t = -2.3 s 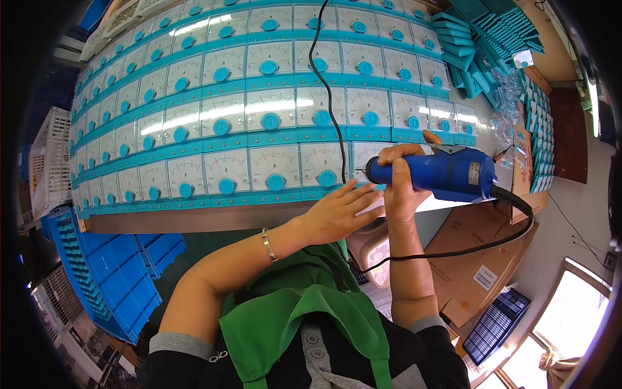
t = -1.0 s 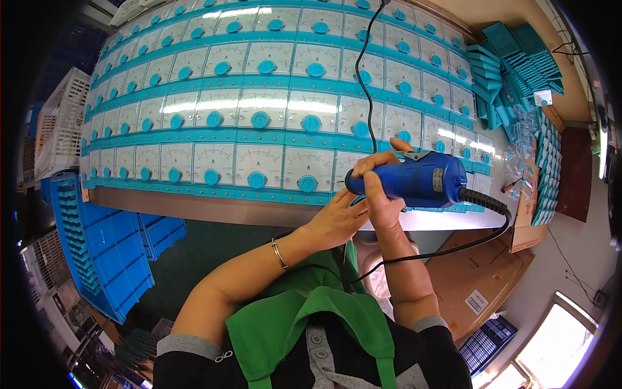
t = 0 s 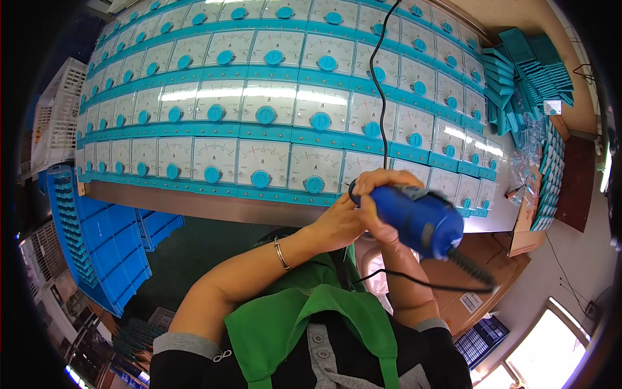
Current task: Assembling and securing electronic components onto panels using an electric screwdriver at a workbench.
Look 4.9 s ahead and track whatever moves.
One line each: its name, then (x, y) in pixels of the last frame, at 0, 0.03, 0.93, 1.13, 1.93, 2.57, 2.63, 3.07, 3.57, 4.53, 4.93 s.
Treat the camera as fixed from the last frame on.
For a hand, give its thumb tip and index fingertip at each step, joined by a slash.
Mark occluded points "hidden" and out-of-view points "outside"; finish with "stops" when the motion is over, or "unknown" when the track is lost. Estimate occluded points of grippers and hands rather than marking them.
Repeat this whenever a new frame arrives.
blue corded electric screwdriver: (410, 216) (405, 223) (411, 188) (415, 192) (417, 183) (407, 171) (415, 177) (364, 181) (351, 196) (352, 185) (294, 153)
left hand: (367, 228)/(383, 213) (369, 231)/(385, 213) (312, 214)/(328, 202) (312, 214)/(328, 202) (312, 213)/(327, 201) (313, 215)/(326, 201) (314, 214)/(328, 201) (323, 213)/(336, 199) (331, 220)/(343, 199) (277, 207)/(284, 193) (278, 207)/(284, 193)
right hand: (366, 193)/(396, 159) (363, 198)/(393, 166) (360, 181)/(394, 142) (359, 184)/(395, 143) (366, 180)/(397, 137) (370, 165)/(385, 137) (363, 170)/(391, 134) (309, 174)/(345, 131) (294, 185)/(321, 148) (299, 172)/(319, 144) (245, 156)/(272, 111)

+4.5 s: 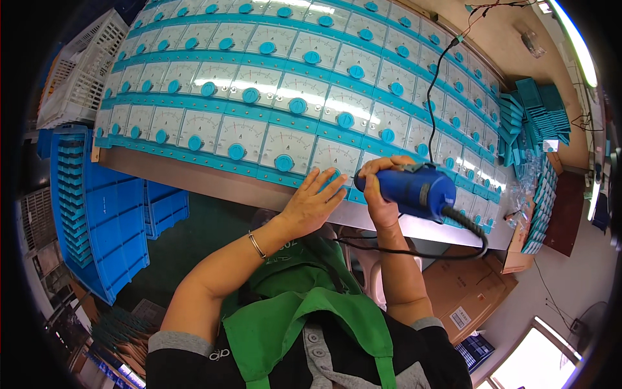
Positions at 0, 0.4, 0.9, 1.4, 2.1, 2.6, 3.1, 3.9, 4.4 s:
blue corded electric screwdriver: (410, 190) (389, 157) (370, 179) (367, 149) (373, 157) (362, 166) (317, 132) (302, 126) (300, 144)
left hand: (330, 205)/(340, 193) (332, 205)/(341, 192) (334, 208)/(343, 194) (294, 198)/(309, 183) (290, 195)/(307, 178) (291, 195)/(307, 178) (294, 197)/(306, 182) (261, 195)/(274, 177) (247, 182)/(257, 162)
right hand: (368, 175)/(387, 154) (342, 151)/(372, 119) (319, 169)/(341, 140) (317, 147)/(348, 111) (322, 151)/(356, 117) (311, 157)/(342, 127) (268, 137)/(295, 98) (256, 131)/(286, 93) (257, 141)/(272, 112)

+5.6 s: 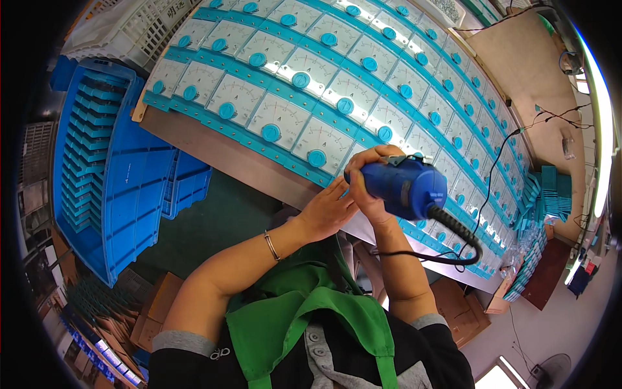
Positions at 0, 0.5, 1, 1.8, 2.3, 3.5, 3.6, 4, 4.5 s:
blue corded electric screwdriver: (398, 186) (410, 160) (398, 151) (353, 138) (350, 104) (352, 94) (359, 91) (319, 92) (314, 102)
left hand: (352, 211)/(365, 194) (308, 185)/(328, 169) (310, 183)/(327, 165) (316, 187)/(328, 166) (278, 163)/(288, 139) (270, 164)/(284, 140) (270, 164)/(283, 140) (281, 165)/(291, 144) (276, 168)/(290, 146)
right hand: (361, 168)/(374, 144) (358, 151)/(391, 121) (351, 150)/(370, 125) (300, 139)/(311, 108) (296, 110)/(325, 73) (298, 102)/(327, 65) (299, 96)/(332, 60) (266, 93)/(306, 60) (270, 95)/(310, 65)

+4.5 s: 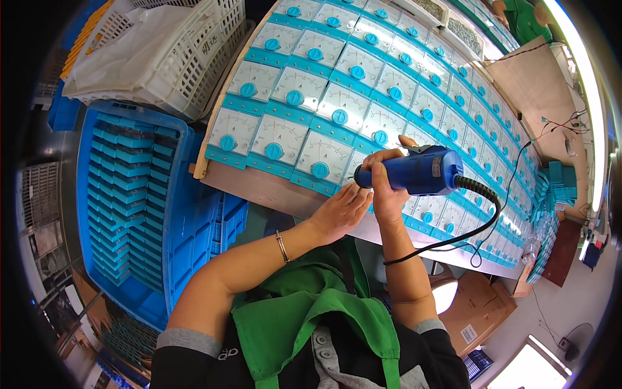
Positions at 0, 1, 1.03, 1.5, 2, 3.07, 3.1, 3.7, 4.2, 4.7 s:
blue corded electric screwdriver: (412, 172) (417, 182) (416, 181) (414, 178) (416, 176) (389, 151) (382, 148) (350, 167) (351, 129) (338, 118)
left hand: (357, 213)/(370, 194) (356, 215)/(370, 194) (355, 215)/(370, 194) (354, 215)/(369, 195) (348, 215)/(361, 199) (323, 200)/(335, 182) (323, 201)/(335, 183) (326, 203)/(334, 190) (285, 181)/(294, 161) (284, 180)/(294, 160)
right hand: (372, 164)/(402, 135) (373, 169)/(403, 144) (374, 170)/(403, 144) (375, 168)/(399, 145) (367, 164)/(396, 137) (340, 149)/(368, 120) (334, 147)/(360, 117) (301, 156)/(312, 131) (304, 130)/(325, 99) (289, 132)/(306, 106)

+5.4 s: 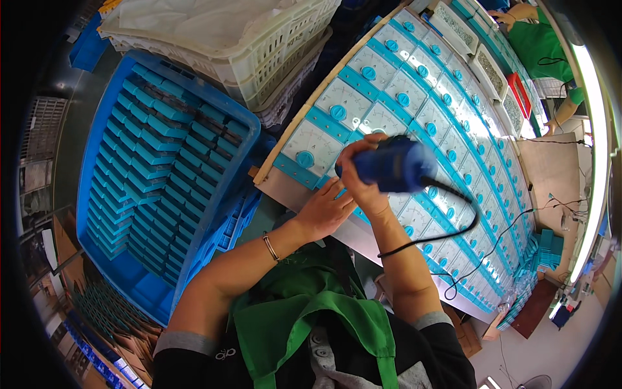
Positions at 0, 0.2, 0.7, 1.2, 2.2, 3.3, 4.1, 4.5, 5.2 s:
blue corded electric screwdriver: (389, 165) (392, 143) (383, 146) (385, 148) (341, 108) (429, 88) (381, 66) (382, 65) (420, 109)
left hand: (345, 211)/(357, 197) (342, 211)/(356, 195) (301, 186)/(315, 166) (300, 187)/(316, 166) (312, 188)/(326, 172) (342, 147)/(351, 126) (346, 156)/(354, 130) (345, 155)/(353, 131) (338, 153)/(350, 130)
right hand: (338, 164)/(363, 131) (342, 150)/(367, 121) (334, 151)/(358, 117) (334, 153)/(357, 119) (295, 120)/(316, 84) (390, 81)/(412, 62) (339, 69)/(360, 48) (339, 72)/(358, 53) (379, 103)/(399, 88)

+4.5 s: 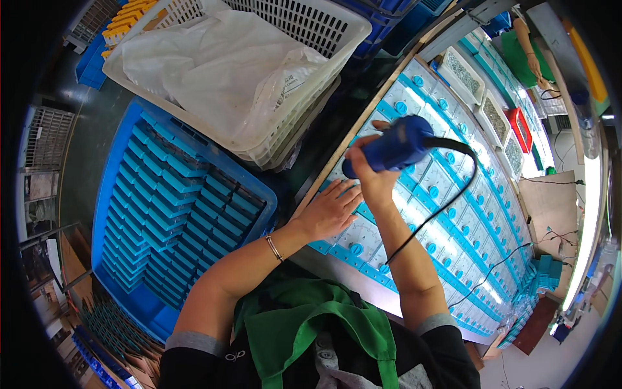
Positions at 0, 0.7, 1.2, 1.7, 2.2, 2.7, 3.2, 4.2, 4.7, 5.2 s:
blue corded electric screwdriver: (392, 148) (424, 184) (439, 188) (428, 193) (459, 214) (456, 220) (460, 223) (477, 244) (472, 246) (456, 252)
left hand: (353, 219)/(361, 196) (346, 217)/(358, 196) (363, 230)/(377, 210) (375, 239)/(387, 219) (374, 237)/(389, 216) (373, 237)/(388, 216) (375, 239)/(391, 220) (392, 255)/(410, 236) stops
right hand: (351, 155)/(369, 133) (386, 180)/(406, 161) (407, 181)/(423, 164) (385, 186)/(410, 165) (433, 203)/(454, 189) (430, 205)/(452, 193) (435, 210)/(458, 198) (460, 230)/(479, 220) (453, 231)/(471, 222) (437, 234)/(447, 225)

